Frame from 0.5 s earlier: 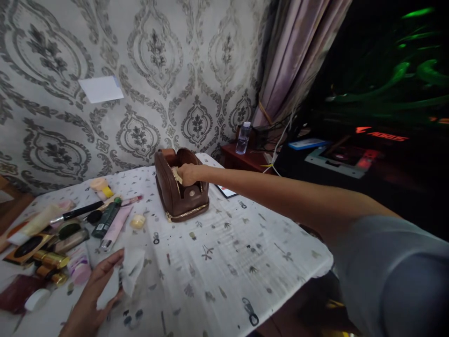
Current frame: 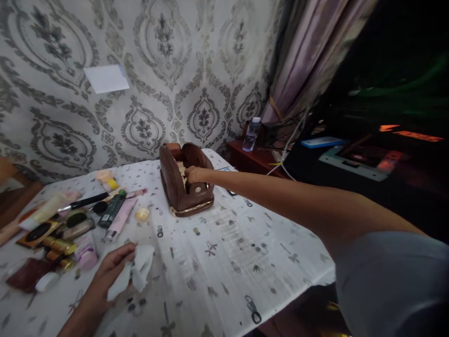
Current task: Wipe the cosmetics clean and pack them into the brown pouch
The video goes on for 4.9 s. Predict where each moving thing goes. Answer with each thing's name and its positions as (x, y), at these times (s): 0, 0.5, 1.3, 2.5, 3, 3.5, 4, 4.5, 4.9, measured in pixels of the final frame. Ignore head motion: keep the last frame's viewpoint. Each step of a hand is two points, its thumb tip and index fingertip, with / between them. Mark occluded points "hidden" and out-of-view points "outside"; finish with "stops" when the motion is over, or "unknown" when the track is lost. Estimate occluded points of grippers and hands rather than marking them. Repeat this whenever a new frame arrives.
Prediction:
white wipe tissue: (136, 268) (135, 256) (6, 227) hidden hidden hidden (134, 262) stops
left hand: (143, 250)/(141, 249) (132, 245)/(137, 247) outside/(5, 218) (70, 189)/(65, 191) (83, 189)/(73, 188) unknown

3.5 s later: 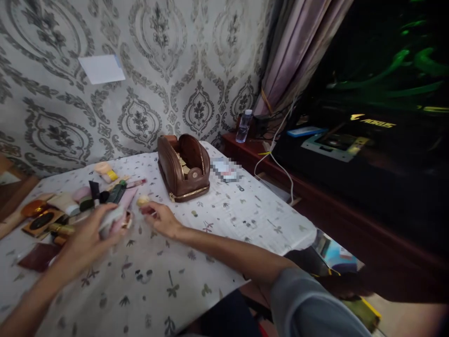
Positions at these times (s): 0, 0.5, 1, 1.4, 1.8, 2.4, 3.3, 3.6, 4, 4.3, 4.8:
white wipe tissue: hidden (140, 240) (138, 240) (139, 239) (129, 242) (130, 247) (149, 238) (147, 234) (134, 236) (128, 244) (128, 247)
right hand: (144, 219)/(137, 211) (147, 253)/(138, 222) (140, 271)/(137, 215) (141, 271)/(137, 214) (140, 268)/(137, 214) (140, 266)/(135, 212) (141, 263)/(135, 211) (141, 262)/(138, 210) (141, 266)/(135, 214) (140, 272)/(132, 223) (146, 266)/(142, 243)

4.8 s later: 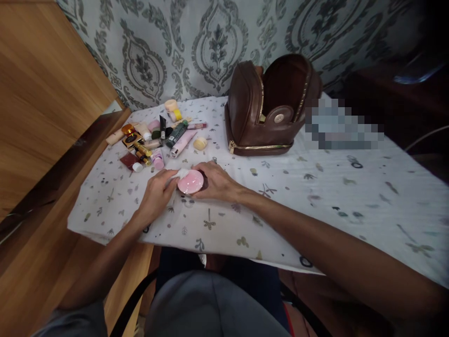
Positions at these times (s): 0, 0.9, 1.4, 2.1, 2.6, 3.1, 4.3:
white wipe tissue: (180, 174) (180, 182) (184, 184) (168, 187) (182, 171) (193, 171) (184, 169)
left hand: (178, 178)/(182, 175) (180, 185)/(182, 179) (183, 190)/(185, 182) (172, 176)/(173, 170) (180, 172)/(184, 166) (186, 177)/(194, 167) (180, 169)/(185, 165)
right hand: (192, 196)/(192, 176) (191, 202)/(190, 169) (191, 203)/(185, 166) (189, 193)/(183, 172) (186, 200)/(187, 179) (185, 192)/(192, 176) (188, 196)/(188, 166)

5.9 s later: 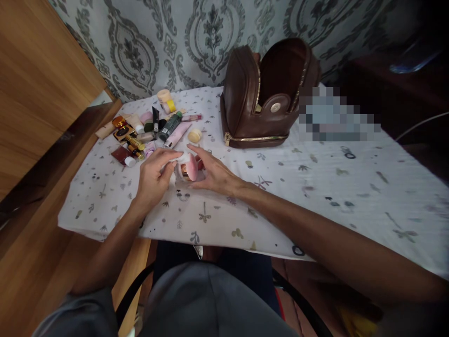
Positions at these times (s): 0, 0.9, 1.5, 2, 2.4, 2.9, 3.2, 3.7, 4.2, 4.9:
round pink-lidded powder jar: (189, 168) (189, 167) (190, 165) (188, 166) (188, 167) (190, 168) (192, 166) (194, 165) (192, 157) (199, 161)
left hand: (175, 161)/(185, 155) (176, 161)/(185, 155) (177, 161)/(185, 156) (175, 161)/(183, 155) (175, 163)/(183, 156) (176, 164)/(185, 157) (177, 166)/(186, 158) (178, 166)/(188, 159) (174, 167)/(187, 158) (172, 172)/(185, 168)
right hand: (187, 185)/(184, 148) (187, 183)/(184, 153) (187, 182)/(184, 153) (188, 181)/(184, 152) (188, 184)/(182, 149) (187, 184)/(184, 147) (188, 180)/(187, 150) (189, 181)/(187, 150) (192, 163)/(187, 146) (202, 146)/(194, 154)

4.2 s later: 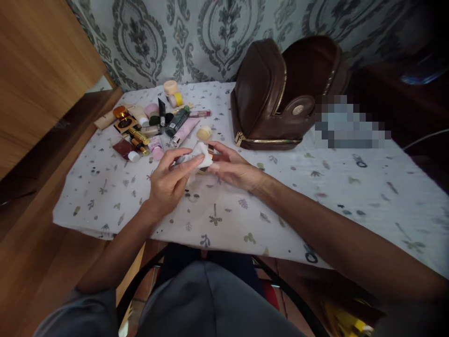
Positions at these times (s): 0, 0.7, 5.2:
white wipe tissue: (201, 155) (200, 164) (120, 122)
round pink-lidded powder jar: (207, 156) (214, 162) (280, 79)
left hand: (189, 167)/(206, 159) (186, 172)/(204, 170) (128, 123)/(124, 123)
right hand: (208, 164)/(201, 144) (219, 146)/(209, 154) (199, 174)/(192, 175)

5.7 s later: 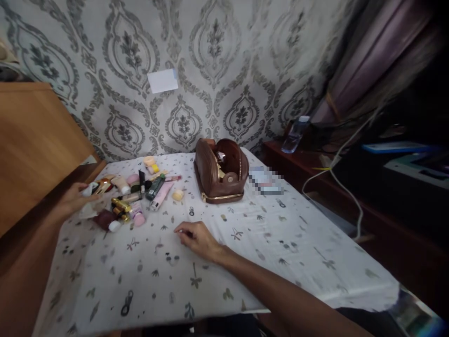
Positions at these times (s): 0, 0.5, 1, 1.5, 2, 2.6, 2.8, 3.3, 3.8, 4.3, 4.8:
white wipe tissue: (88, 198) (163, 239) (169, 243) (169, 223) (153, 247) (178, 250) (183, 243) (184, 242) (162, 264) (151, 261) (151, 257)
square gold compact with black circle: (102, 187) (171, 236) (173, 235) (172, 238) (169, 238) (169, 236) (170, 233) (175, 233) (167, 239) (163, 237) (170, 242)
left hand: (102, 189)/(95, 188) (170, 255)/(167, 231) (162, 250)/(173, 240) (161, 231)/(167, 224) (151, 247)/(157, 237) (159, 264)/(174, 250) (168, 253)/(182, 240) (173, 248)/(185, 245) (151, 262)/(165, 261) (143, 254)/(153, 259) (145, 246)/(153, 254)
right hand: (179, 234)/(172, 236) (174, 251)/(172, 214) (175, 251)/(171, 209) (175, 253)/(174, 206) (174, 254)/(169, 214) (177, 256)/(170, 210) (179, 256)/(171, 210) (182, 255)/(171, 211) (178, 257)/(168, 225) (170, 255)/(168, 225) (182, 253)/(170, 227)

